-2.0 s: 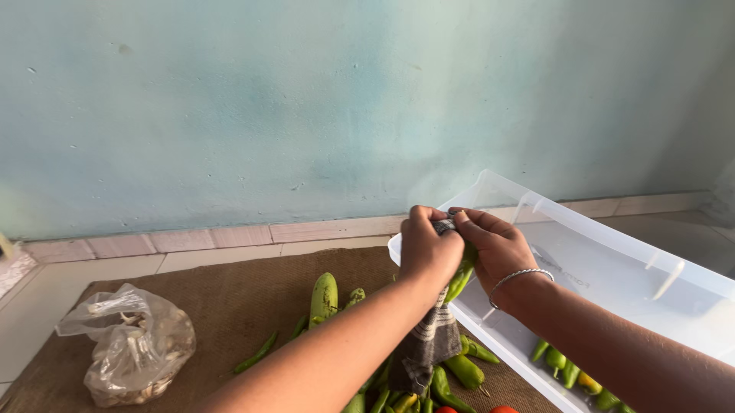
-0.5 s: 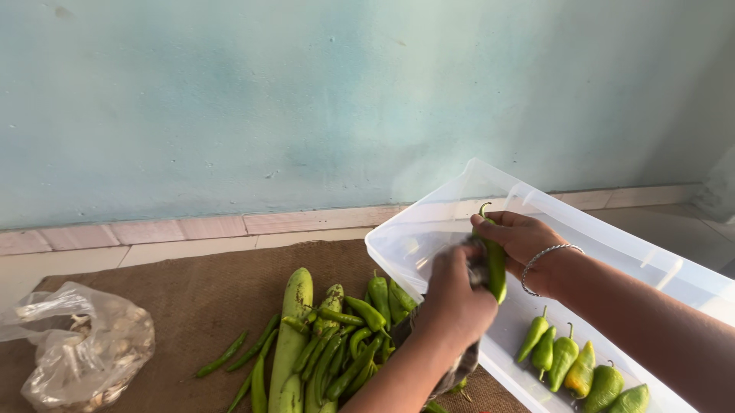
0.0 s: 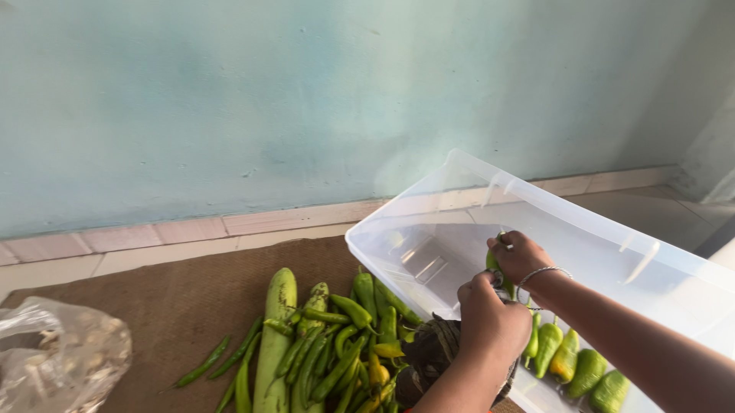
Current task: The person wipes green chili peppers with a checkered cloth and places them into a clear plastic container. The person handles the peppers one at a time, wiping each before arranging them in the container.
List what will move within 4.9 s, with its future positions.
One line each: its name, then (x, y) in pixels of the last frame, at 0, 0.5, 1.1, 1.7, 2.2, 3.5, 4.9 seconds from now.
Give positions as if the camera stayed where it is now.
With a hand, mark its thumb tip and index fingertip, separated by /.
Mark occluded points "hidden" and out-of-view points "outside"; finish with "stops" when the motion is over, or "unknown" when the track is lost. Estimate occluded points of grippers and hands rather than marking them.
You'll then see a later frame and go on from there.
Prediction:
checkered cloth: (431, 356) (439, 353) (435, 356) (436, 354) (437, 355) (385, 361) (359, 337)
green chili pepper: (497, 266) (511, 285) hidden hidden hidden (502, 324) (502, 324)
left hand: (513, 307)/(489, 277) (533, 318)/(518, 286) (536, 331)/(511, 308) (526, 333)/(507, 297) (527, 335)/(508, 306) (356, 293)/(368, 283) (356, 332)/(348, 306)
right hand: (489, 241)/(500, 244) (510, 272)/(519, 285) (514, 302)/(524, 296) (503, 325)/(504, 310) (504, 325)/(505, 311) (402, 307)/(390, 273) (370, 362)/(362, 347)

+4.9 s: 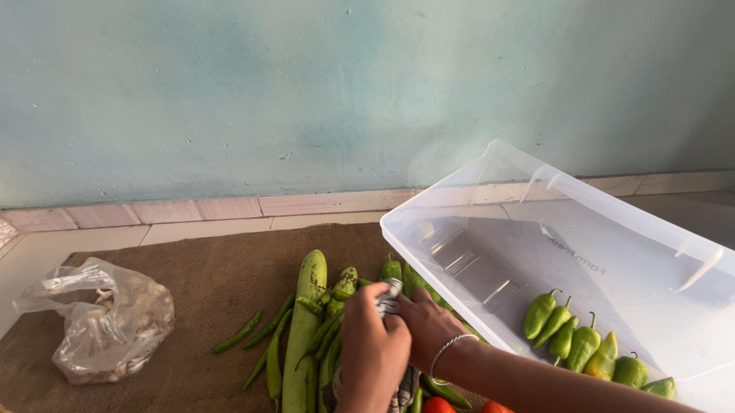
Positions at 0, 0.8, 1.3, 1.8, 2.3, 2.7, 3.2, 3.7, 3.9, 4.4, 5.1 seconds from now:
checkered cloth: (393, 315) (394, 358) (411, 336) (409, 348) (424, 364) (438, 339) (448, 360) (398, 352) (410, 282) (429, 313) (453, 317)
large green chili pepper: hidden (416, 280) (415, 279) (408, 284) (429, 260) (446, 255) (459, 257) (442, 256) (445, 245) (483, 247) (521, 244)
left hand: (391, 311)/(383, 285) (371, 318)/(364, 277) (406, 286)/(383, 247) (380, 290)/(363, 260) (413, 317)/(408, 294) (431, 287)/(415, 261) (461, 311)/(450, 301) (377, 283)/(370, 279) (418, 317)/(425, 279) (451, 297)/(425, 275) (465, 311)/(470, 269)
right hand: (400, 342)/(392, 328) (440, 243)/(422, 238) (412, 235)/(405, 242) (422, 225)/(406, 235) (435, 217)/(424, 222) (459, 206)/(435, 202) (437, 204)/(432, 220) (438, 237)/(427, 237) (437, 234)/(423, 233) (468, 229)/(448, 233) (499, 222)/(480, 227)

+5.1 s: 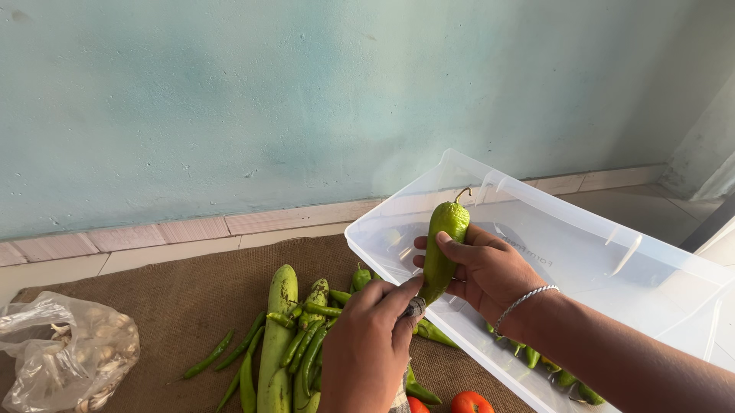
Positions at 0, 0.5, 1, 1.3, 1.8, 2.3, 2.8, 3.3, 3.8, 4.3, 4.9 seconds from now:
checkered cloth: (408, 321) (411, 341) (424, 342) (459, 356) (511, 387) (529, 395) (521, 393) (551, 373) (389, 379) (378, 373) (378, 365)
large green chili pepper: (442, 249) (444, 248) (495, 242) (534, 275) hidden hidden hidden (606, 361) stops
left hand: (418, 315)/(421, 274) (419, 310)/(419, 284) (497, 299)/(504, 263) (554, 326)/(560, 292) (625, 374)/(617, 352) (627, 373)/(615, 356) (617, 372)/(606, 354) (521, 338)/(541, 342) (380, 331)/(385, 340) (363, 335)/(358, 312) (365, 344)/(361, 321)
right hand: (446, 228)/(431, 233) (442, 225)/(432, 232) (490, 236)/(510, 220) (526, 281)/(558, 249) (586, 349)/(578, 335) (598, 365)/(602, 364) (602, 366)/(607, 366) (529, 326)/(544, 339) (402, 295)/(407, 296) (403, 376)/(403, 360) (399, 389)/(394, 351)

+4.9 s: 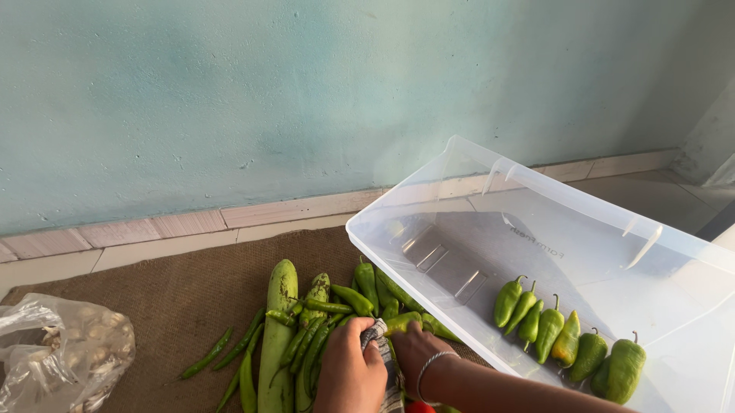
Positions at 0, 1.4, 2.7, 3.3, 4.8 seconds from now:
checkered cloth: (387, 365) (371, 304) (367, 310) (393, 382) (403, 363)
left hand: (373, 342)/(369, 318) (382, 340)/(387, 302) (379, 326)/(371, 292) (375, 336)/(377, 297) (380, 312)/(364, 277)
right hand: (408, 386)/(402, 346) (367, 268)/(379, 278) (370, 258)/(377, 275) (381, 256)/(380, 259) (387, 240)/(377, 258)

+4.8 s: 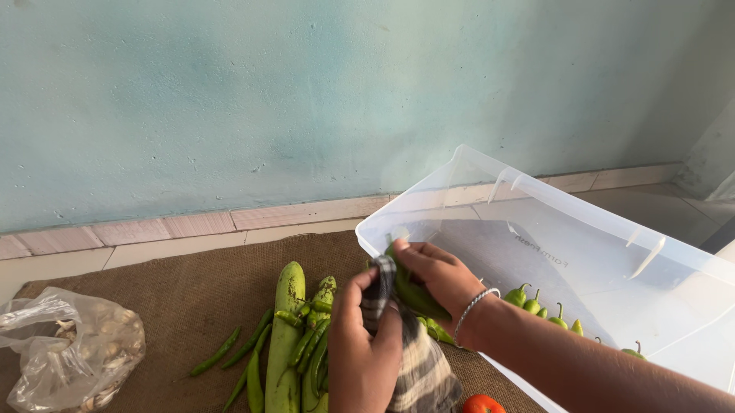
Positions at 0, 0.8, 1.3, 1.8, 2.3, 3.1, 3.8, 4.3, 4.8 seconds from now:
checkered cloth: (416, 356) (539, 343) (578, 363) (578, 354) (572, 353) (569, 355) (507, 327) (380, 327) (371, 331)
curved green chili pepper: (413, 287) (541, 260) (588, 344) (599, 355) (592, 360) (599, 361) (596, 358) stops
left hand: (394, 307)/(379, 273) (533, 309)/(535, 289) (574, 334)/(576, 318) (569, 334)/(572, 318) (565, 335)/(569, 317) (563, 334)/(566, 320) (480, 298)/(491, 275) (362, 284)/(360, 271) (349, 288)/(348, 271)
right hand: (401, 238)/(391, 256) (536, 228)/(526, 242) (570, 311)/(586, 315) (604, 335)/(626, 345) (581, 341)/(582, 332) (614, 360)/(584, 351) (474, 271)/(482, 269) (394, 329)/(393, 300) (394, 304)/(402, 277)

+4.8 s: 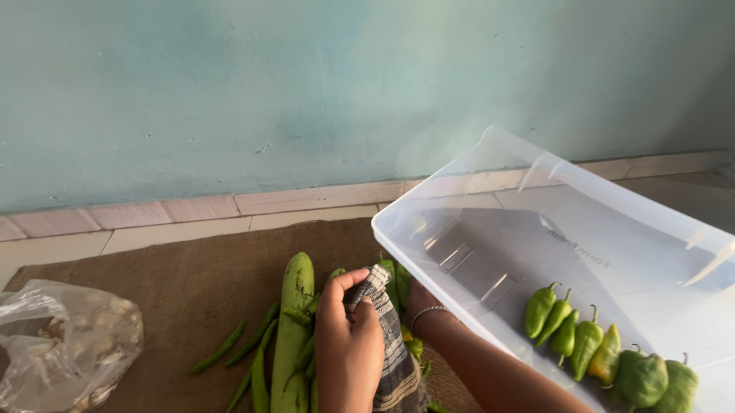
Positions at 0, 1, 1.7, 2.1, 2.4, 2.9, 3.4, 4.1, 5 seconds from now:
checkered cloth: (390, 350) (381, 356) (383, 365) (399, 364) (403, 307) (429, 365) (428, 369) (528, 385) (626, 377)
long green chili pepper: (389, 282) hidden (376, 264) (407, 284) (440, 289) (437, 293) (447, 313) (475, 244) (621, 343)
left hand: (365, 299)/(364, 278) (351, 306)/(352, 277) (358, 300)/(337, 267) (364, 325)/(360, 296) (410, 328)/(404, 285) (405, 323)/(404, 287) (421, 337)/(422, 308) (510, 335)/(515, 312) (612, 365)/(604, 331)
right hand: (411, 305)/(420, 275) (383, 288)/(390, 265) (365, 260)/(368, 258) (431, 261)/(435, 265) (433, 268)/(428, 272) (432, 320)/(421, 271) (470, 317)/(438, 278) (465, 229)/(471, 202) (622, 325)/(626, 305)

